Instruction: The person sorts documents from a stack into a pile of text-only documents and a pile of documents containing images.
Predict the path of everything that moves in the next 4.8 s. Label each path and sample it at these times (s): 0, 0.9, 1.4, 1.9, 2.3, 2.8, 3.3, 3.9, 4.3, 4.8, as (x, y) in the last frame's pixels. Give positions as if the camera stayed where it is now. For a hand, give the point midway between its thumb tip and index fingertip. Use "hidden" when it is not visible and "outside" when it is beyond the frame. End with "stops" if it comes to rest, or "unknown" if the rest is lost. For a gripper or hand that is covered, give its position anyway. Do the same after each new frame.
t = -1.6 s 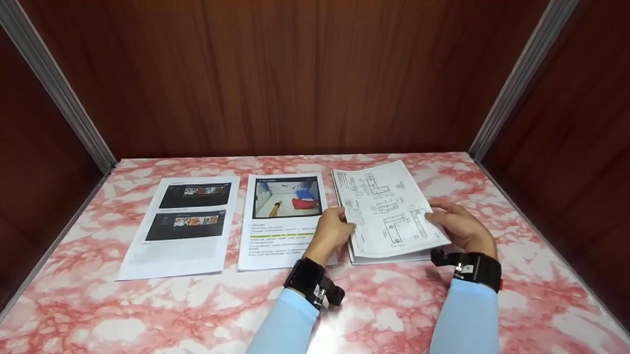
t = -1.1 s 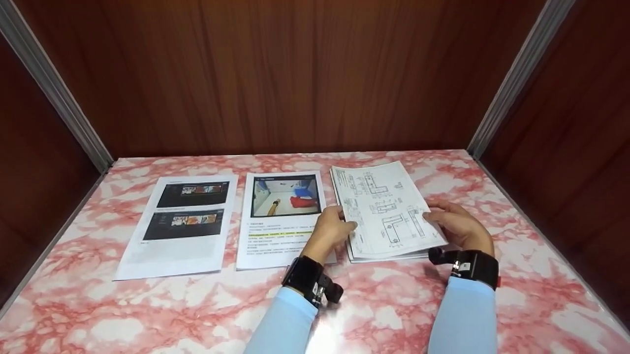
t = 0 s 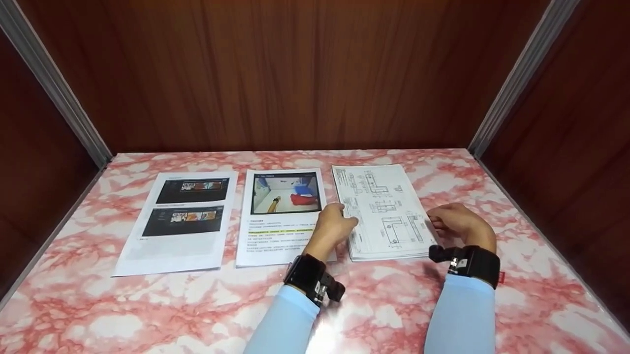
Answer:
sheet with two dark thumbnail-row screenshots: (181, 219) (181, 219) (181, 219) (181, 219) (188, 216) (188, 218) (188, 218) (188, 218) (192, 214) (196, 208)
left hand: (353, 210) (353, 196) (250, 173) (152, 207) (152, 211) (154, 212) (153, 211) (147, 218) (150, 220) (155, 214)
right hand: (430, 212) (428, 193) (333, 164) (233, 219) (229, 228) (226, 230) (224, 230) (229, 221) (231, 227) (237, 225)

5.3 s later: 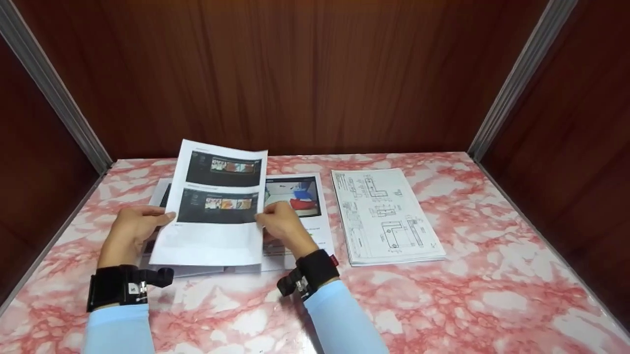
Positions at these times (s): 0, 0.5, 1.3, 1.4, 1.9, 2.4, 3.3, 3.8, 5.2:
sheet with two dark thumbnail-row screenshots: (218, 205) (263, 199) (283, 214) stops
sheet with dark menu and gray streaked screenshots: (162, 197) (162, 197) (162, 197) (162, 197) (162, 197) (162, 197) (162, 197) (162, 197) (178, 227)
left hand: (175, 209) (226, 202) (247, 215) (247, 216) (247, 219) (246, 220) (237, 209) (205, 193) (147, 222)
right hand: (262, 217) (307, 202) (326, 215) (326, 216) (328, 217) (330, 217) (333, 204) (293, 180) (225, 232)

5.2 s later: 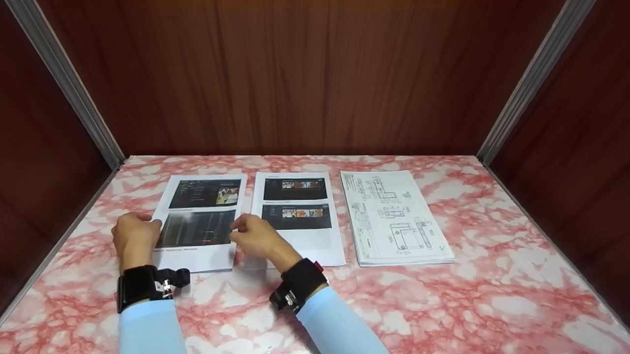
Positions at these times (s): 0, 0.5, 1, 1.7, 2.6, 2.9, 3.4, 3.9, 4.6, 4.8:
sheet with dark menu and gray streaked screenshots: (197, 221) (195, 223) (198, 221) (200, 219) (236, 196) (276, 189) (295, 204) (294, 214) stops
left hand: (158, 217) (155, 216) (161, 221) (161, 221) (197, 191) (235, 183) (257, 201) (257, 211) (256, 216) (256, 217)
right hand: (236, 229) (236, 226) (241, 226) (242, 228) (284, 205) (319, 194) (339, 203) (336, 213) stops

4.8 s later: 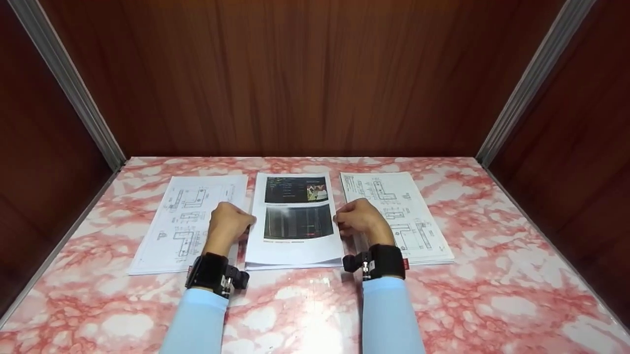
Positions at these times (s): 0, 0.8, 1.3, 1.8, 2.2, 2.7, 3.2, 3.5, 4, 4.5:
left hand: (256, 218) (252, 220) (249, 211) (222, 194) (153, 211) (153, 220) (153, 218) (152, 217) (159, 220) (156, 224)
right hand: (339, 215) (346, 215) (350, 208) (323, 195) (257, 205) (242, 219) (239, 219) (239, 216) (241, 218) (230, 228)

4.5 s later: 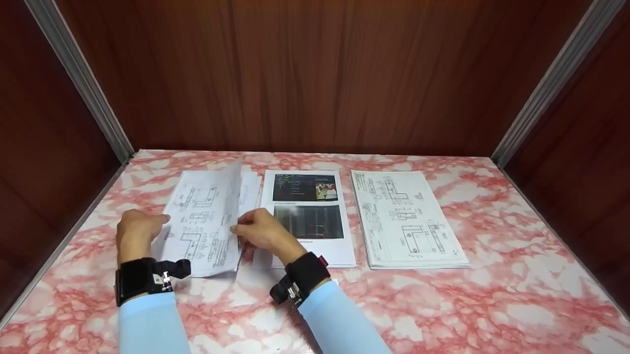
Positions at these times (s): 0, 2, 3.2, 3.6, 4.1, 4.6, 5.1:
technical drawing sheet, bright white: (200, 220) (207, 219) (211, 201) (212, 201) (223, 201) (316, 183) (395, 188)
left hand: (163, 219) (176, 224) (178, 203) (181, 202) (191, 197) (277, 183) (351, 189)
right hand: (238, 225) (243, 227) (247, 211) (250, 213) (268, 211) (359, 196) (435, 198)

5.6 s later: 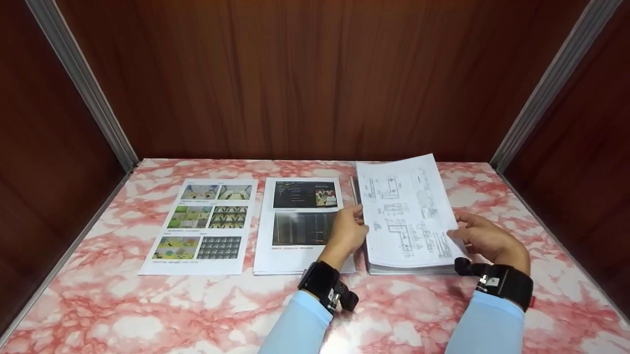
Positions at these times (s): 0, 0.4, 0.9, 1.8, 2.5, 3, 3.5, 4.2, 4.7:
technical drawing sheet, bright white: (408, 211) (405, 218) (402, 223) stops
left hand: (367, 213) (374, 225) (377, 228) (369, 207) (323, 186) (198, 191) (177, 227) (179, 231) unknown
right hand: (451, 219) (450, 227) (450, 227) (460, 206) (387, 164) (273, 191) (242, 222) stops

